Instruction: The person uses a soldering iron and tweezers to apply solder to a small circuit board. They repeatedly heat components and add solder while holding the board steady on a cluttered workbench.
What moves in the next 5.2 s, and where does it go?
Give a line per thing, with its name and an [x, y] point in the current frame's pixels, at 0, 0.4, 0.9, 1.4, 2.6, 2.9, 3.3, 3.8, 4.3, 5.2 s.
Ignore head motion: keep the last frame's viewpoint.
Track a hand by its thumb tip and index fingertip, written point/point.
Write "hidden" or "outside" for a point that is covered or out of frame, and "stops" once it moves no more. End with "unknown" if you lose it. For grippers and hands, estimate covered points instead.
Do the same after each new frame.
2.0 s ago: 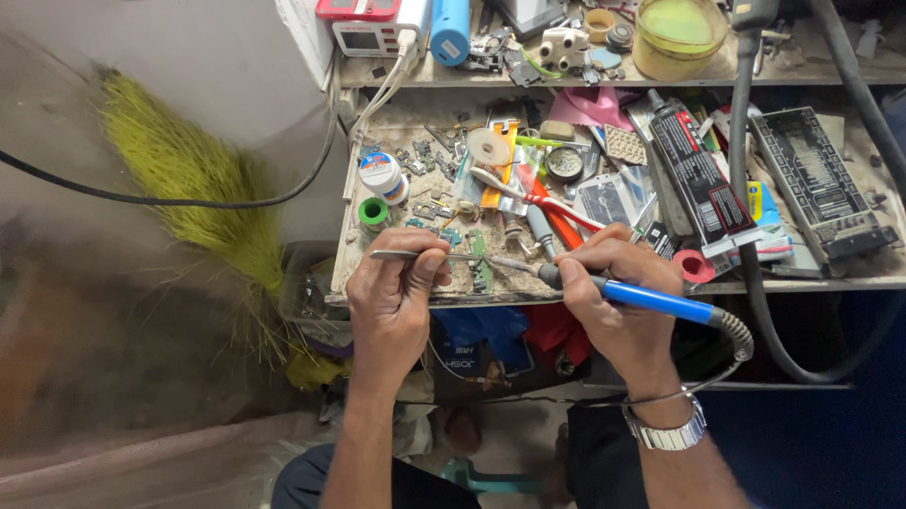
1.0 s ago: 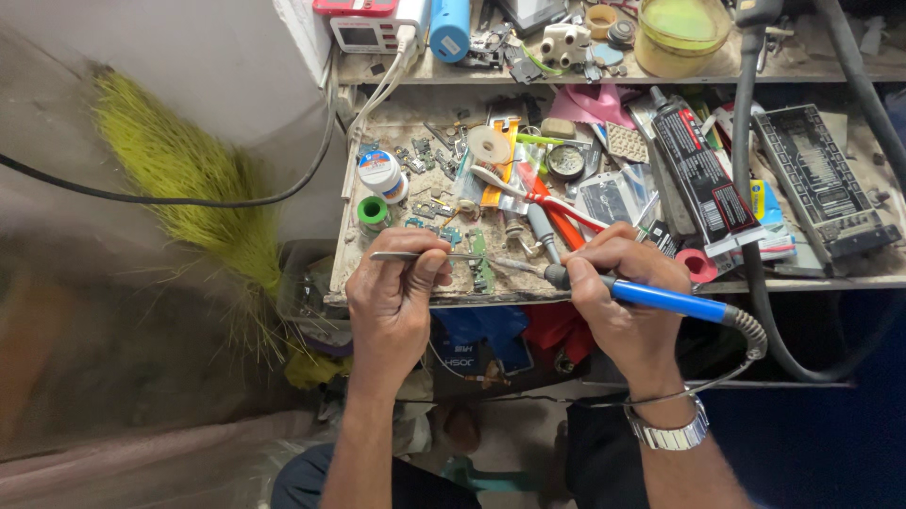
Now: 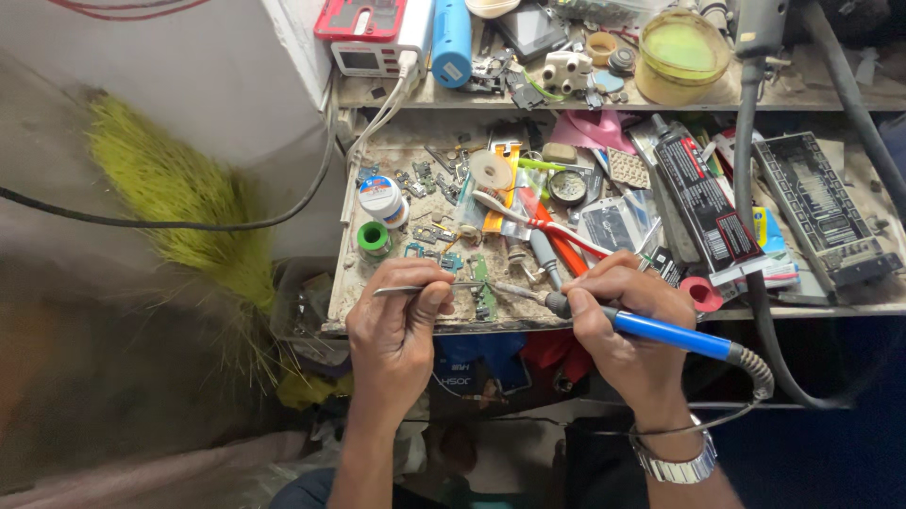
metal tweezers: [425, 288] [424, 288] [412, 306] [411, 319] [411, 322] [405, 324] [407, 324] [411, 316] [406, 291] [414, 283]
left hand: [446, 283]/[445, 277] [445, 282]/[443, 278] [430, 297]/[430, 289] [424, 313]/[422, 303] [427, 317]/[429, 304] [424, 316]/[426, 305] [424, 316]/[426, 305] [430, 306]/[430, 297] [420, 283]/[426, 279] [428, 276]/[431, 273]

